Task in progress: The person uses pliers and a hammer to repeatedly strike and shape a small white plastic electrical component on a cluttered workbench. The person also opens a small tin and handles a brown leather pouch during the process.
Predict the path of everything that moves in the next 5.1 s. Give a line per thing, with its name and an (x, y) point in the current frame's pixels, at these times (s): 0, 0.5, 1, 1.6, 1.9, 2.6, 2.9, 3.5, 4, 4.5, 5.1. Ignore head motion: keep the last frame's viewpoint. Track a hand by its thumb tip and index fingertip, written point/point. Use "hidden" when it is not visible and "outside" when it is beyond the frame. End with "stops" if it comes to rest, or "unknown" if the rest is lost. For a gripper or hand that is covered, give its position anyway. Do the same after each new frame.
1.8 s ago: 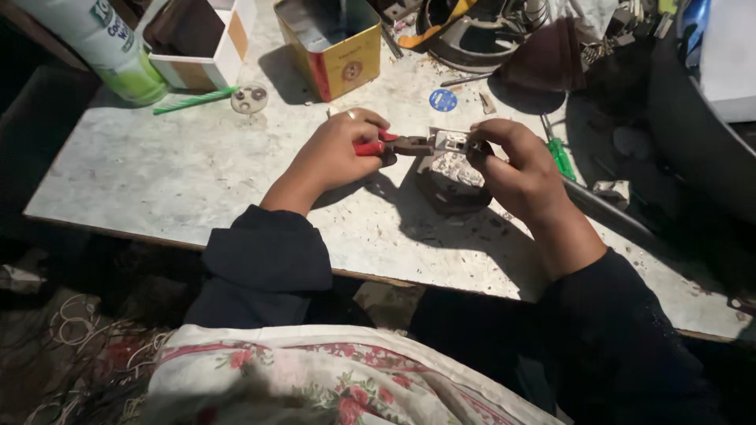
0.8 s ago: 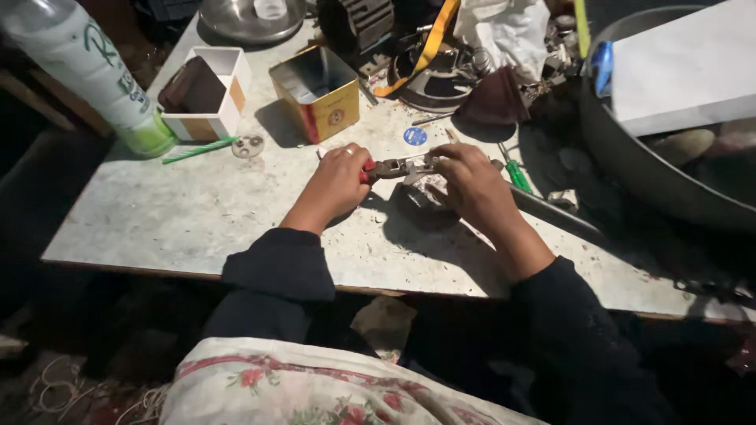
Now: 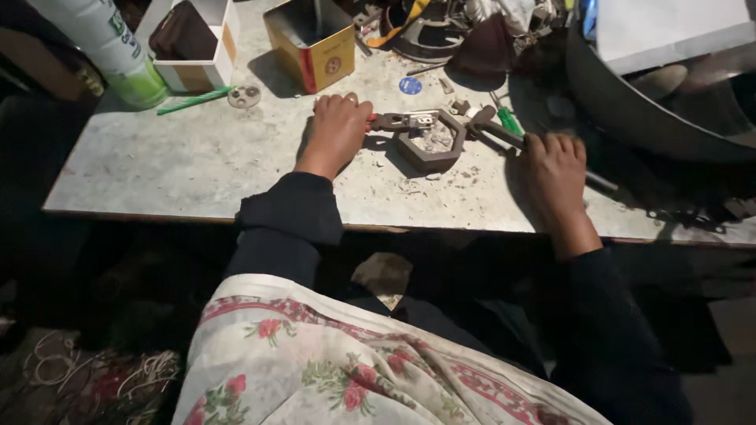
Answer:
metal-handled hammer: (520, 143) (495, 120) (543, 101) (476, 151) (550, 123) (487, 153) (475, 154) (537, 115) (478, 153) (491, 121) (501, 144)
left hand: (367, 119)/(366, 116) (362, 102)/(360, 97) (366, 100)/(363, 96) (370, 111)/(368, 111) (366, 115)/(364, 108) (364, 116)/(364, 109) (365, 113)/(364, 108) (365, 114)/(363, 111) (364, 109)/(359, 106) (363, 111)/(360, 111) (365, 111)/(363, 100)
right hand: (528, 155)/(529, 139) (498, 169)/(513, 123) (514, 141)/(541, 84) (481, 171)/(491, 117) (505, 159)/(537, 108) (478, 191)/(486, 139) (480, 177)/(481, 129) (496, 157)/(509, 112) (481, 165)/(479, 130) (477, 161)/(477, 117) (496, 172)/(506, 142)

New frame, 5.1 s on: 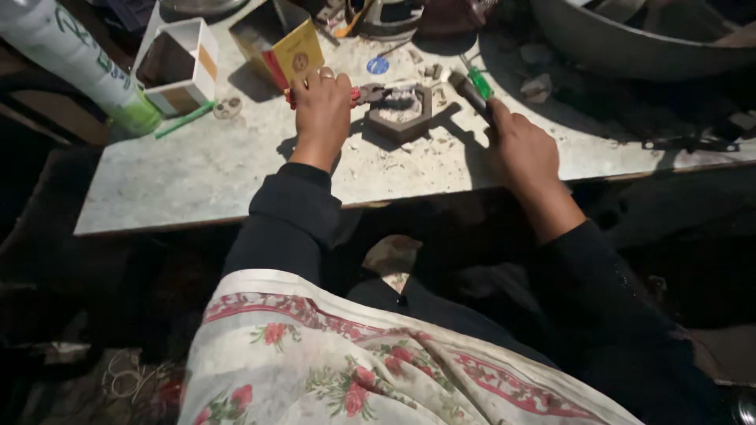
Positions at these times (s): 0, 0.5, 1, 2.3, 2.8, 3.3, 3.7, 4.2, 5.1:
red-handled pliers: (358, 96) (356, 93) (358, 117) (367, 108) (369, 106) (371, 111) (366, 124) (360, 117) (361, 121)
metal-handled hammer: (477, 100) (518, 140) stops
white plastic electrical component: (399, 97) (401, 93) (397, 116) (416, 85) (418, 86) (421, 90) (411, 102) (418, 93) (398, 109)
left hand: (344, 98)/(339, 88) (341, 93)/(341, 80) (357, 137)/(349, 115) (359, 122)/(359, 105) (360, 123)/(363, 104) (365, 125)/(366, 106) (361, 136)/(359, 115) (357, 133)/(346, 124) (361, 151)/(346, 98)
right hand: (485, 134)/(490, 101) (425, 114)/(436, 89) (408, 136)/(412, 103) (433, 83)/(429, 74) (436, 87)/(430, 77) (438, 89)/(428, 82) (424, 101)/(416, 94) (425, 93)/(425, 84) (416, 113)/(414, 103)

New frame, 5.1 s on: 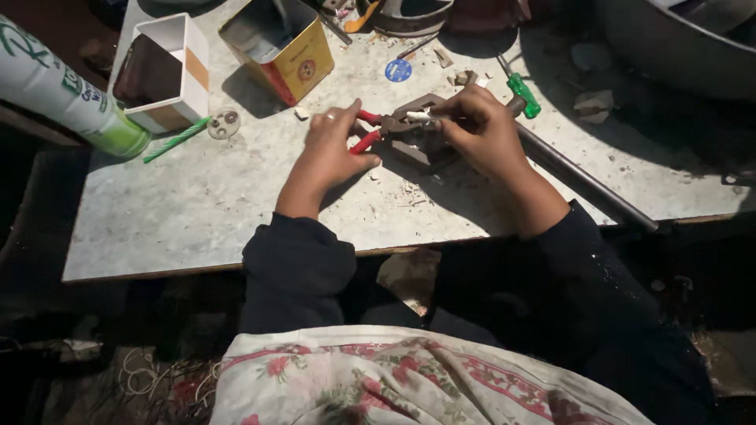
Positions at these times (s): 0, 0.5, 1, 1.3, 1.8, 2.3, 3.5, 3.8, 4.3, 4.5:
red-handled pliers: (377, 129) (375, 127) (370, 118) (376, 119) (376, 120) (379, 121) (379, 124) (377, 123) (375, 122) (368, 114)
metal-handled hammer: (569, 168) (569, 168) (535, 149) (541, 151) (471, 148) (483, 124) (588, 90) (573, 74) (557, 60) (547, 110)
white plastic electrical component: (421, 117) (416, 113) (424, 108) (429, 109) (425, 115) (430, 110) (441, 108) (442, 106) (440, 106) (439, 120)
left hand: (378, 164)/(360, 102) (376, 148)/(360, 110) (364, 136)/(361, 105) (365, 138)/(366, 109) (370, 132)/(367, 110) (368, 132)/(371, 112) (364, 132)/(369, 117) (367, 128)/(370, 116) (360, 131)/(365, 116) (361, 123)/(366, 109)
right hand: (442, 124)/(440, 111) (439, 120)/(438, 107) (530, 153)/(537, 112) (568, 173)/(572, 153) (515, 186)/(516, 121) (517, 176)/(500, 118) (544, 153)/(566, 84) (575, 161)/(560, 83) (565, 142)/(574, 80) (574, 154)/(573, 105)

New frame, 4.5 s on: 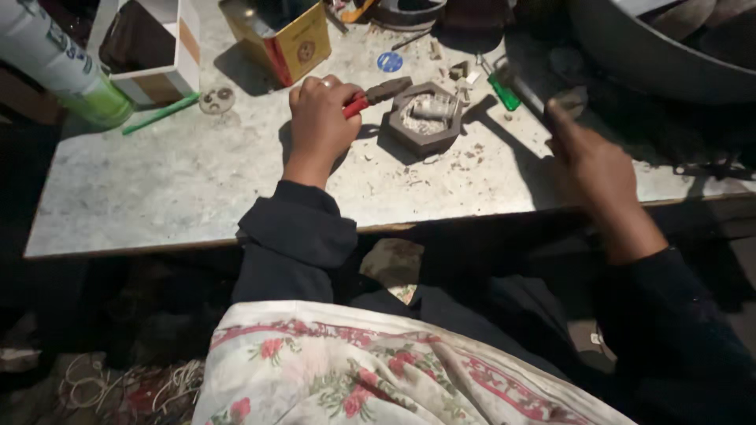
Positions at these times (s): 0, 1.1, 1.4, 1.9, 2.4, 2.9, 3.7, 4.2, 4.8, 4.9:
red-handled pliers: (364, 99) (328, 121) (318, 127) stops
metal-handled hammer: (532, 102) (582, 134) stops
white plastic electrical component: (430, 110) hidden hidden (437, 75) (435, 67) (431, 72) (444, 72) (437, 109) (424, 70) (423, 69)

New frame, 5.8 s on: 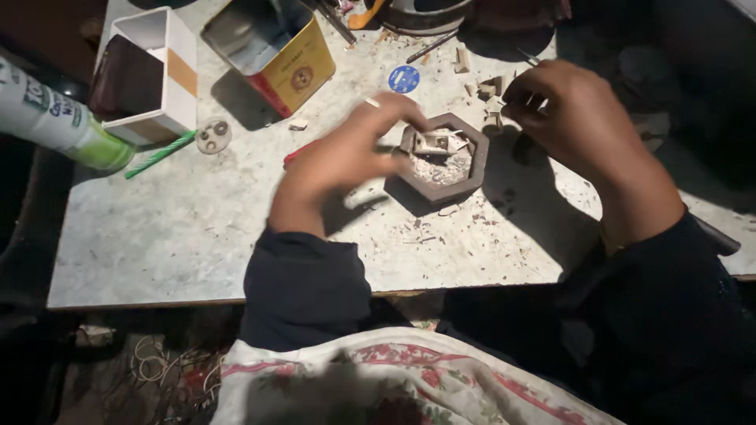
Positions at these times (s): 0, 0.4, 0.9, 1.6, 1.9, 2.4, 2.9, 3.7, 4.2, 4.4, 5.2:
red-handled pliers: (293, 158) (354, 136) (350, 96) (396, 120) (396, 125) (383, 90) (361, 153) (376, 159) stops
metal-handled hammer: (706, 234) (706, 234) (706, 234) (706, 234) (706, 234) (706, 234) (580, 148) (507, 167) (500, 179) (597, 182) (514, 205)
white plastic electrical component: (433, 142) (434, 138) (456, 81) (466, 89) (470, 89) (470, 68) (415, 115) (432, 123) (438, 131) stops
left hand: (403, 164)/(415, 127) (353, 168)/(331, 129) (356, 114)/(340, 97) (392, 141)/(390, 109) (400, 153)/(392, 108) (365, 123)/(371, 83) (349, 166)/(348, 132) (347, 156)/(358, 141) (347, 154)/(357, 142) (345, 154)/(355, 143) (348, 161)/(360, 149)
right hand: (507, 112)/(510, 92) (458, 156)/(438, 120) (464, 101)/(464, 67) (468, 102)/(464, 72) (472, 103)/(466, 76) (472, 97)/(491, 18) (601, 167)/(607, 135) (523, 163)/(512, 101) (524, 172)/(514, 104) (526, 166)/(527, 97) (521, 174)/(525, 108)

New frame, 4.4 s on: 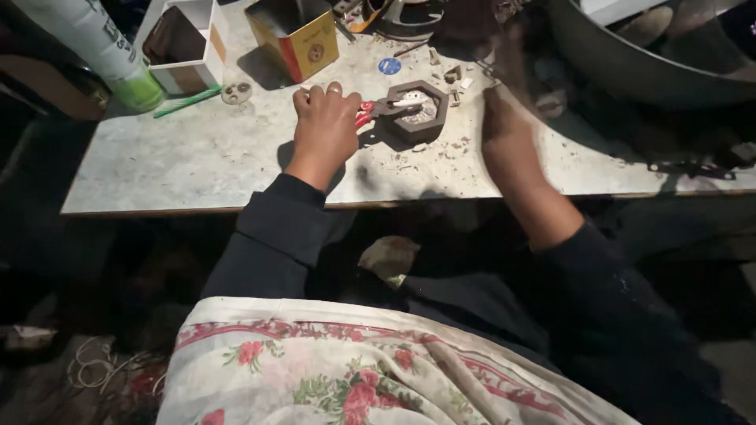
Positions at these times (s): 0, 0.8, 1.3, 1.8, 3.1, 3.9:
red-handled pliers: (370, 111) (372, 116) (359, 101) (370, 79) (355, 109) (322, 96)
metal-handled hammer: (503, 65) (463, 93) (501, 110) (568, 147) stops
white plastic electrical component: (412, 99) (414, 102) (406, 75) (411, 47) (476, 39) (408, 87)
left hand: (343, 118)/(351, 111) (344, 125)/(354, 117) (346, 123)/(355, 98) (355, 104)/(377, 87) (343, 119)/(359, 97) (408, 95)/(409, 72)
right hand: (473, 112)/(472, 63) (471, 125)/(472, 74) (517, 139)/(512, 104) (431, 75)/(431, 38) (473, 53)/(468, 37) (428, 107)/(420, 91)

